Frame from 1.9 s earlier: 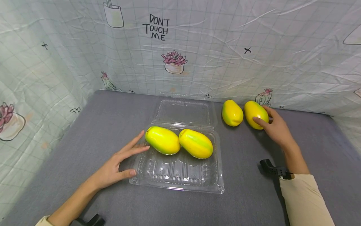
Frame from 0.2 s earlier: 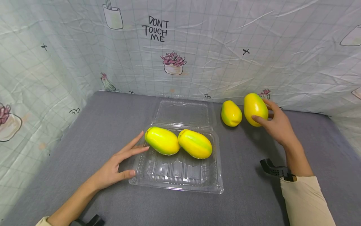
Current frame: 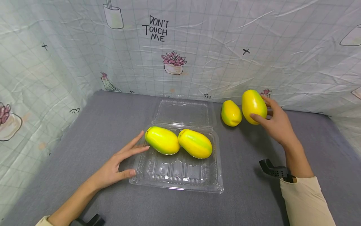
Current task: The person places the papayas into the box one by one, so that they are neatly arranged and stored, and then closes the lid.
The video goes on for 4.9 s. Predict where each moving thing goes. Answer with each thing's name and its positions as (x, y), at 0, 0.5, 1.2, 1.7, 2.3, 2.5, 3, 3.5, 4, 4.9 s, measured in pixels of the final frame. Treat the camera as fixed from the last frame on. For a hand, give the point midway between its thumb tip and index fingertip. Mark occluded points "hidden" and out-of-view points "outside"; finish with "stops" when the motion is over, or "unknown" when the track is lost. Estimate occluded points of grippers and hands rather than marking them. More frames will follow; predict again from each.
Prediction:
yellow-green papaya: (254, 107) (249, 103) (238, 103) (223, 108) (202, 119) (196, 122) (177, 135) (163, 149) (157, 159) (153, 164)
right hand: (256, 105) (251, 103) (239, 104) (225, 110) (205, 122) (199, 126) (180, 139) (165, 153) (160, 163) (155, 168)

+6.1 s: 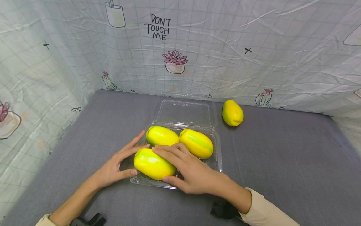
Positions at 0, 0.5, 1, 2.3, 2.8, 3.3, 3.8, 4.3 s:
right hand: (158, 166) (158, 165) (158, 166) (158, 166) (158, 166) (159, 163) (171, 150) (191, 130)

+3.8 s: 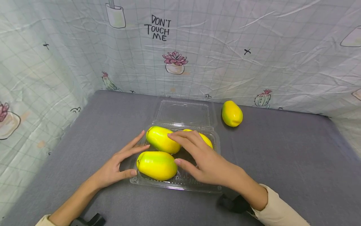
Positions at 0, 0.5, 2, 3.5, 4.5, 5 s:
right hand: (172, 150) (191, 130) (231, 100) (235, 107) (232, 109) (231, 109)

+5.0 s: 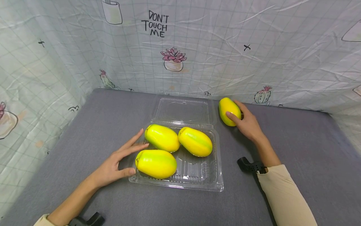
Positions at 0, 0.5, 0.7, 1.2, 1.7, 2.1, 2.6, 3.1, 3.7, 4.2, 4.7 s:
yellow-green papaya: (230, 112) (230, 112) (230, 112) (229, 110) (229, 109) (228, 109) (225, 112) (218, 119) (209, 131) (204, 142) (197, 154)
right hand: (231, 107) (231, 107) (231, 107) (230, 105) (230, 106) (230, 106) (226, 111) (220, 119) (211, 132) (205, 144) (198, 157)

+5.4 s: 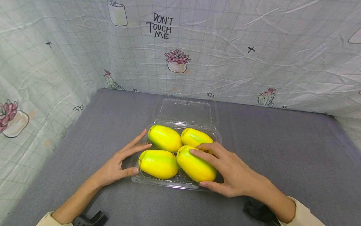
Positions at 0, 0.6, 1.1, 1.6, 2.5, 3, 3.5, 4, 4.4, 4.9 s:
right hand: (196, 168) (195, 170) (194, 170) (195, 168) (195, 168) (198, 168) (199, 168) (202, 163) (212, 135) (223, 112)

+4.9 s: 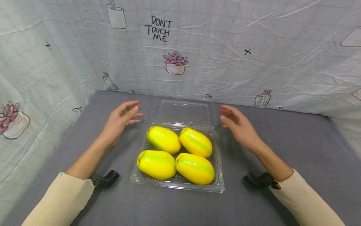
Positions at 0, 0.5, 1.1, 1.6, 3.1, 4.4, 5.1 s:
clear plastic clamshell box: (180, 148) (180, 148) (181, 147) (181, 146) (183, 138) (184, 132) (185, 132)
left hand: (137, 106) (145, 102) (149, 102) (148, 99) (149, 95) stops
right hand: (220, 113) (221, 110) (219, 110) (222, 108) (233, 106) (231, 109) (231, 112)

